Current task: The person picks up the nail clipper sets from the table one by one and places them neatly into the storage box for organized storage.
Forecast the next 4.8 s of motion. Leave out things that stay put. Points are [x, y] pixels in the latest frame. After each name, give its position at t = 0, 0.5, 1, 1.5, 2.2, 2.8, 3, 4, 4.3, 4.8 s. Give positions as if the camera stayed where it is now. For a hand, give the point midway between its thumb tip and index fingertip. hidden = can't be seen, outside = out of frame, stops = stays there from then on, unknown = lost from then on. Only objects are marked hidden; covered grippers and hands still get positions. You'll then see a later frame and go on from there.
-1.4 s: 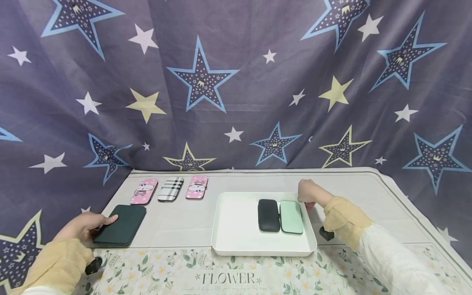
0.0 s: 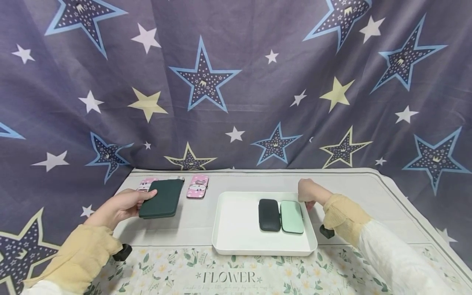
large dark green case: [162, 197] [189, 197] [216, 200] [234, 204] [244, 212] stops
left hand: [151, 195] [176, 191] [202, 193] [219, 199] [226, 204] [225, 205] [225, 205] [221, 203] [221, 203] [227, 179]

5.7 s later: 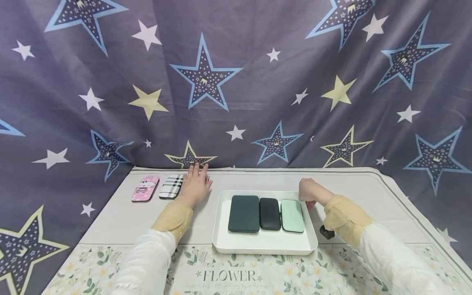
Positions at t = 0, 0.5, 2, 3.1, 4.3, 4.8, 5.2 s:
pink cartoon case: [198, 184] [198, 184] [200, 183] [207, 180] [260, 181] [275, 198] [285, 206]
left hand: [201, 172] [194, 178] [191, 182] [201, 178] [248, 178] [262, 193] [272, 202]

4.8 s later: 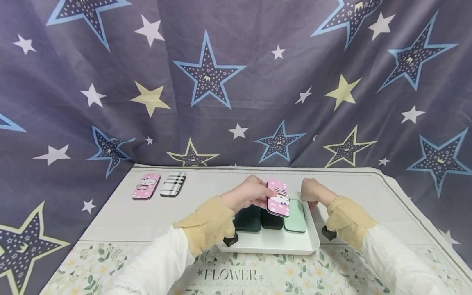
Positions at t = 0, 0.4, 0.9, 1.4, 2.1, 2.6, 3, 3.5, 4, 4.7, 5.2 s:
pink cartoon case: [278, 197] [288, 205] [293, 208] [294, 209] stops
left hand: [265, 193] [274, 201] [280, 203] [283, 204] [280, 207] [280, 207] [280, 209] [275, 201] [247, 169] [197, 163] [177, 169]

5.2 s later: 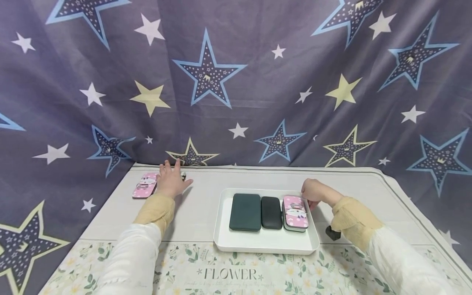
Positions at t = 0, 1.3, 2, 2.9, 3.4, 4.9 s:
black and white plaid case: [183, 176] [180, 177] [180, 178] [178, 182] [182, 178] [242, 172]
left hand: [177, 168] [169, 178] [170, 178] [163, 177] [169, 173] [229, 165]

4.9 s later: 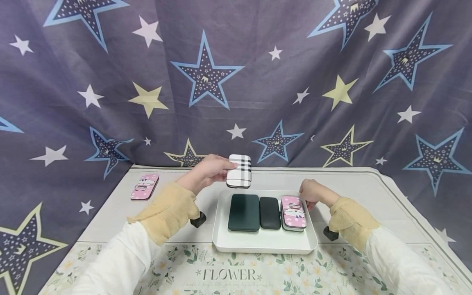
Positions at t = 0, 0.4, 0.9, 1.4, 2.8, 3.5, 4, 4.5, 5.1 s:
black and white plaid case: [239, 170] [256, 183] [266, 196] [270, 204] [271, 209] stops
left hand: [228, 165] [245, 176] [255, 191] [258, 197] [259, 203] [258, 204] [256, 204] [249, 188] [221, 166]

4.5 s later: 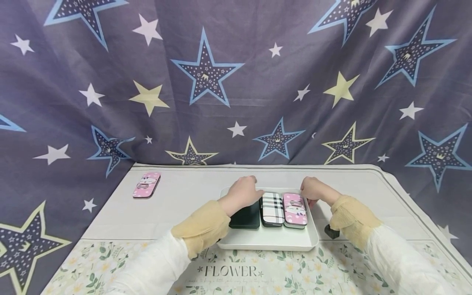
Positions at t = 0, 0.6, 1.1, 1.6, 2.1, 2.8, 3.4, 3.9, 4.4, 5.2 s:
pink cartoon case: [147, 184] [147, 184] [147, 184] [147, 184] [147, 184] [151, 179] [150, 181] [150, 182] [151, 181] [172, 166]
left hand: [250, 186] [221, 164] [182, 160] [156, 167] [145, 178] [142, 185] [142, 185] [140, 184] [137, 182] [162, 166]

